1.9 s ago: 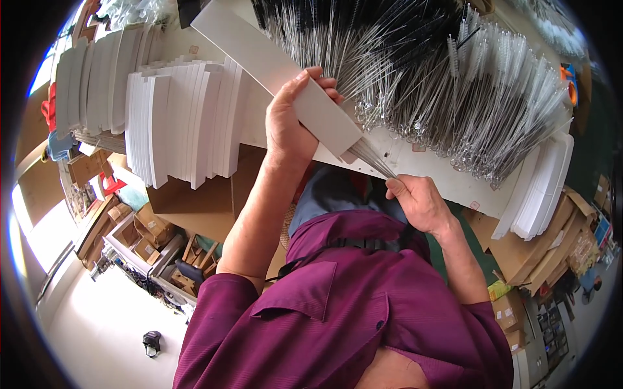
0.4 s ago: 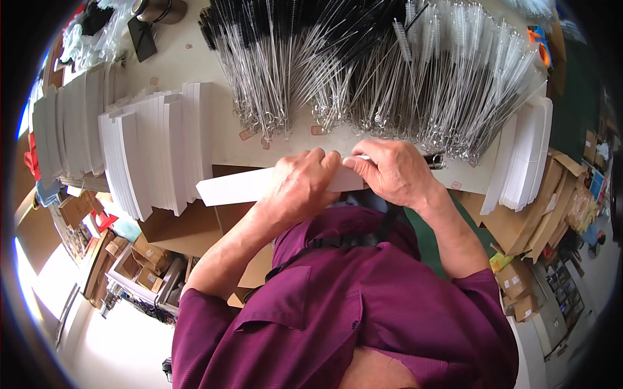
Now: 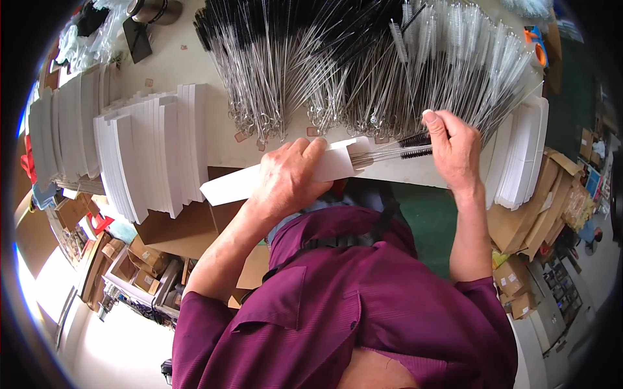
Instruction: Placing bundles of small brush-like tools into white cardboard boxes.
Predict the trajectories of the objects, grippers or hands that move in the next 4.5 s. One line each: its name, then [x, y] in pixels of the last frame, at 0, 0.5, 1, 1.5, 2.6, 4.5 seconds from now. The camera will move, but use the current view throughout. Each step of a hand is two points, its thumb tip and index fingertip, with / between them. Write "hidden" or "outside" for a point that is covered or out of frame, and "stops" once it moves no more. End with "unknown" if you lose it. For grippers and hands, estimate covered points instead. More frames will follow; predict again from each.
long white cardboard box: [284, 175] [294, 175] [297, 180] [302, 182] [303, 189] [331, 171]
bundle of wire brushes: [387, 153] [366, 151] [362, 152] [359, 154] hidden hidden
left hand: [321, 173]/[321, 146] [332, 172]/[326, 145] [338, 175]/[329, 148] [343, 179]/[327, 158] [340, 183]/[324, 156] [349, 176]/[333, 138]
right hand: [425, 115]/[431, 125] [382, 134]/[374, 134] [369, 136]/[372, 135] [350, 164]/[363, 123] [361, 173]/[353, 163] [352, 158]/[348, 147]

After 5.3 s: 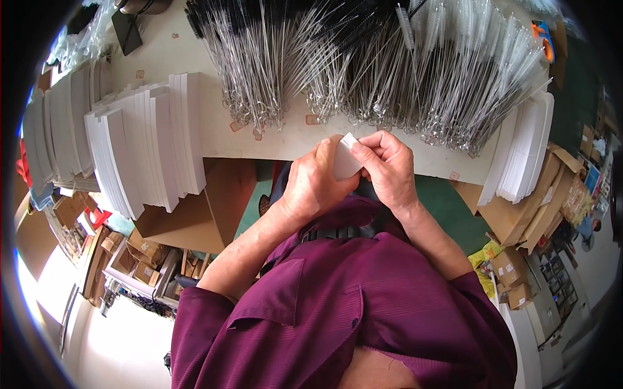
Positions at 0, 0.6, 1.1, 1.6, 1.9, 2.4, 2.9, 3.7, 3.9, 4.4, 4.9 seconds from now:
long white cardboard box: [341, 163] [335, 171] [336, 172] [342, 163] [316, 182] [198, 154] [112, 163] hidden hidden hidden hidden
left hand: [355, 169]/[341, 137] [347, 176]/[334, 143] [344, 180]/[336, 146] [351, 174]/[340, 139] [319, 191]/[312, 178] [206, 164]/[195, 158] [131, 162]/[123, 161] [266, 151]/[253, 150] [258, 146]/[245, 148] [271, 145]/[254, 145] [273, 141]/[256, 142]
right hand: [353, 147]/[355, 147] [349, 165]/[348, 152] [339, 179]/[346, 145] [349, 164]/[346, 137] [370, 138]/[366, 113] [354, 140]/[350, 130] [349, 148]/[346, 143] [480, 169]/[496, 167] [482, 173]/[497, 174] [473, 171]/[487, 175] [466, 166]/[479, 169]

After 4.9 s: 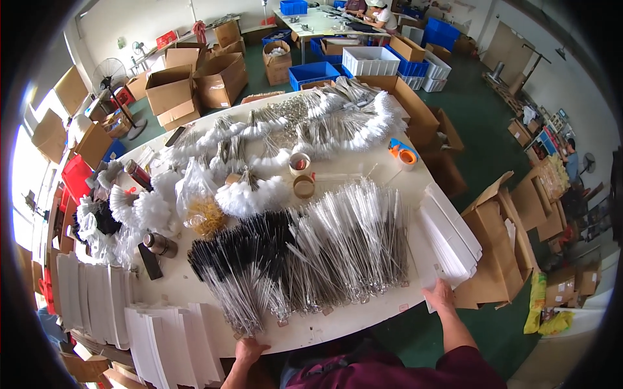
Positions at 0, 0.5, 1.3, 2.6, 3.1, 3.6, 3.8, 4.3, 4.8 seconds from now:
long white cardboard box: hidden [434, 254] [428, 256] [288, 348] [268, 346] [267, 346] [269, 349] [271, 345] [276, 342]
left hand: [270, 347]/[258, 351] [269, 347]/[257, 350] [271, 346]/[261, 348] [317, 356]/[310, 330] [300, 343]/[287, 321] [296, 341]/[287, 323] [299, 342]/[290, 326] [299, 344]/[291, 324] [306, 339]/[297, 321]
right hand: [423, 291]/[436, 283] [418, 292]/[433, 282] [427, 279]/[434, 274] [329, 336]/[329, 331] [318, 332]/[318, 313] [317, 332]/[320, 315] [316, 333]/[320, 322] [314, 324]/[315, 331] [314, 336]/[305, 312]

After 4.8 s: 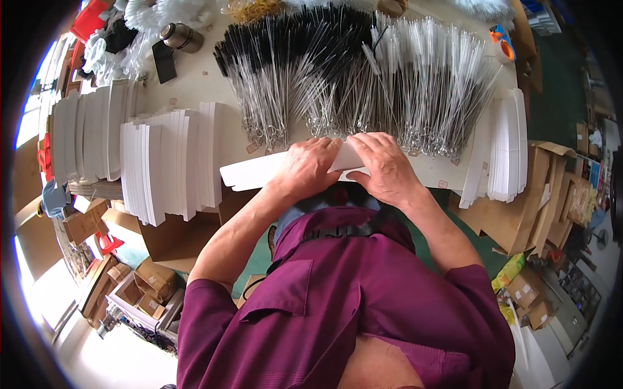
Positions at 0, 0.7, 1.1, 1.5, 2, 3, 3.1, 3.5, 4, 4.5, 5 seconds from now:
long white cardboard box: [302, 163] [318, 167] [328, 168] [331, 174] [338, 195] [344, 194] [342, 194] [330, 194] [320, 186] [307, 202] [308, 189]
left hand: [339, 170]/[337, 143] [333, 181]/[330, 151] [327, 184]/[322, 154] [334, 189]/[325, 166] [337, 197]/[332, 201] [303, 208]/[296, 209] [295, 208]/[286, 210] [349, 189]/[338, 197] [328, 191]/[318, 197] [347, 174]/[345, 193] [341, 178]/[320, 158]
right hand: [351, 169]/[356, 134] [348, 174]/[346, 147] [352, 177]/[350, 149] [351, 184]/[347, 160] [348, 187]/[362, 189] [373, 159]/[390, 169] [374, 157]/[390, 168] [334, 158]/[354, 168] [384, 126]/[397, 129] [349, 171]/[349, 162] [348, 169]/[351, 146]

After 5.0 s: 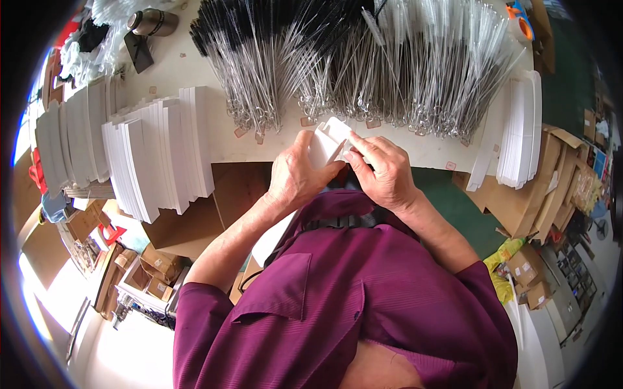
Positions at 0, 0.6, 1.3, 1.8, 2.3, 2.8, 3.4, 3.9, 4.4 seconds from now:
long white cardboard box: [304, 180] [308, 175] [321, 173] [324, 172] [327, 174] [330, 176] [326, 176] [324, 174] [322, 165]
left hand: [339, 164]/[316, 142] [339, 164]/[313, 126] [342, 176]/[330, 146] [341, 172]/[331, 148] [344, 176]/[324, 144] [348, 179]/[330, 153] [345, 179]/[329, 152] [342, 178]/[325, 149] [339, 175]/[323, 146]
right hand: [348, 156]/[351, 132] [345, 161]/[347, 139] [342, 166]/[341, 163] [338, 163]/[342, 146] [337, 161]/[339, 158] [341, 156]/[345, 161] [340, 164]/[341, 158] [327, 181]/[330, 147] [342, 155]/[339, 135]

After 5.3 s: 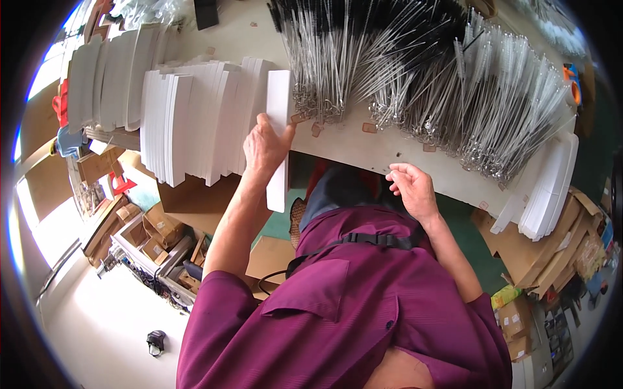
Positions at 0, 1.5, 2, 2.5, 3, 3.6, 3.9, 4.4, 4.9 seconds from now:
long white cardboard box: [278, 139] [277, 121] stops
bundle of black-bristled wire brushes: hidden [314, 86] [310, 67] [313, 69] [440, 119] [492, 148] [503, 149] [497, 158] [491, 161]
left hand: [292, 125]/[267, 125] [320, 122]/[323, 126] [314, 118]/[320, 130] [313, 149]/[320, 152] [378, 177]/[379, 176] [404, 168]/[405, 184] [410, 175]/[408, 187] [418, 134]/[412, 119] [425, 126]/[416, 113]
right hand: [395, 172]/[390, 168] [390, 169]/[389, 166] [321, 87]/[321, 78] [328, 111]/[314, 89] [426, 130]/[409, 137] [485, 145]/[467, 144] [497, 148]/[478, 147] [488, 159]/[469, 162] [481, 165]/[462, 169]

